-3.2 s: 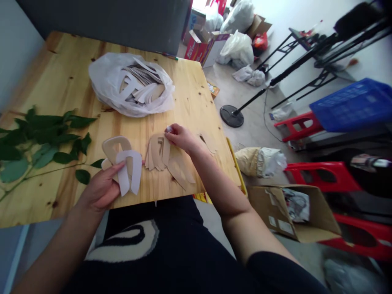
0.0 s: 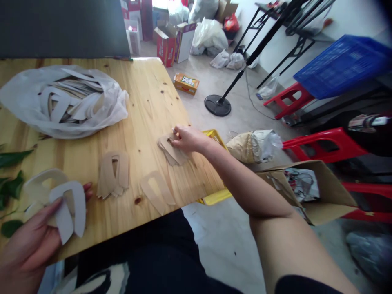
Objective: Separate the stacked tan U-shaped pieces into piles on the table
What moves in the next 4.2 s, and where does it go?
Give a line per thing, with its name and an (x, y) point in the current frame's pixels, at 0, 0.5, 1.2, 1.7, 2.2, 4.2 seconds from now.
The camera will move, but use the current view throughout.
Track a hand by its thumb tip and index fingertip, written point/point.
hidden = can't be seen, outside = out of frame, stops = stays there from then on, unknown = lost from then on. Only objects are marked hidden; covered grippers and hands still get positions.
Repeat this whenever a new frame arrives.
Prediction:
bunch of white and tan U-shaped pieces: (60, 203) (59, 202) (73, 201) (65, 202) (63, 203) hidden
tan U-shaped piece: (157, 191) (157, 191) (160, 192) (158, 192) (159, 195) (174, 181)
right hand: (174, 142)/(174, 138) (175, 161)/(176, 162) (163, 188)/(166, 176) (164, 185)/(165, 187) (166, 189)/(166, 189) (180, 175)/(177, 172)

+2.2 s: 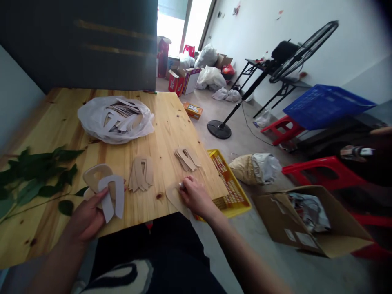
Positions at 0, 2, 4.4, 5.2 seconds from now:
tan U-shaped piece: (175, 196) (187, 185) (184, 186) (182, 184)
right hand: (181, 190)/(181, 190) (194, 178)/(191, 175) (186, 154)/(189, 145) (190, 184)/(193, 180)

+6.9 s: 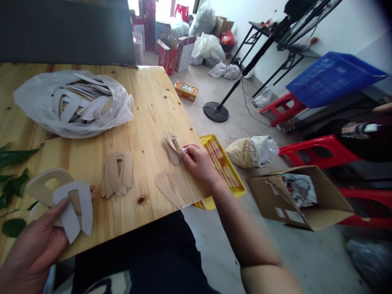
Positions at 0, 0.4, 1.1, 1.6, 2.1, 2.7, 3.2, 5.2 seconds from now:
right hand: (182, 153)/(184, 158) (182, 152)/(186, 158) (178, 145)/(181, 140) (181, 144)/(184, 140) (181, 142)/(185, 139) (178, 140)/(184, 138) (173, 139)/(167, 136) (174, 141)/(172, 131)

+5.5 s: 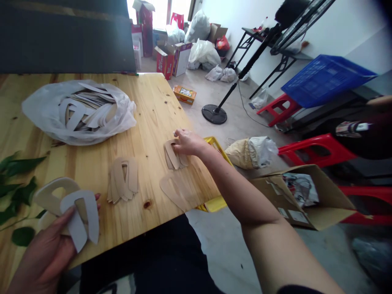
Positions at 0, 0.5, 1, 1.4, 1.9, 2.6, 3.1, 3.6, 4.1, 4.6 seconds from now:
bunch of white and tan U-shaped pieces: (71, 211) (69, 210) (65, 207) (70, 192) (82, 173) stops
left hand: (78, 209)/(86, 196) (79, 210)/(85, 195) (68, 204)/(73, 194) (81, 187)/(68, 180) (69, 173)/(56, 165) (174, 145)/(164, 135) (173, 145)/(164, 135) (160, 141)/(162, 140) (174, 143)/(170, 134) (173, 141)/(171, 138)
right hand: (174, 146)/(174, 138) (174, 142)/(171, 137) (183, 145)/(182, 140) (189, 147)/(187, 143) (190, 147)/(189, 143) (173, 148)/(178, 142) (173, 148)/(177, 140) (176, 148)/(179, 142) (187, 149)/(189, 146) (191, 160)/(192, 159)

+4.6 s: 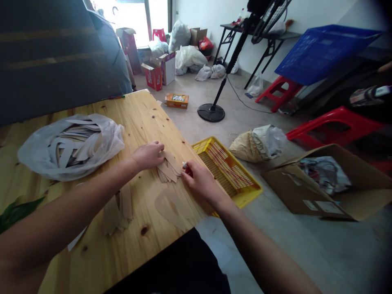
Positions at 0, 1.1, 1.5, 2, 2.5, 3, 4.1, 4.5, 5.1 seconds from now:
left hand: (163, 156)/(162, 153) (163, 154)/(164, 152) (165, 153)/(164, 151) (165, 154)/(164, 151) (161, 158)/(160, 153) (161, 274)/(171, 268) outside outside outside
right hand: (184, 173)/(184, 173) (183, 173)/(179, 170) (178, 176)/(180, 172) (178, 176)/(180, 172) (199, 195)/(193, 191) (193, 243)/(188, 233) (224, 258)/(224, 252) unknown

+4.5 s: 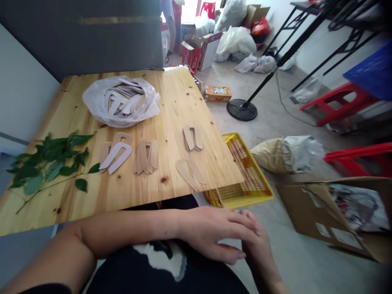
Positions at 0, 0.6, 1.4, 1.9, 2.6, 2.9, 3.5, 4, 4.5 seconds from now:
tan U-shaped piece: (190, 173) (190, 173) (190, 173) (188, 177) (181, 185) (182, 181) (189, 172) (190, 170) (188, 173)
left hand: (243, 260)/(257, 252) (219, 253)/(223, 250) (204, 219)/(208, 224) (187, 198)/(190, 197) (161, 187)/(167, 185) (160, 189)/(164, 186) (166, 176)/(168, 168) (175, 179)/(176, 171) (171, 184)/(173, 177)

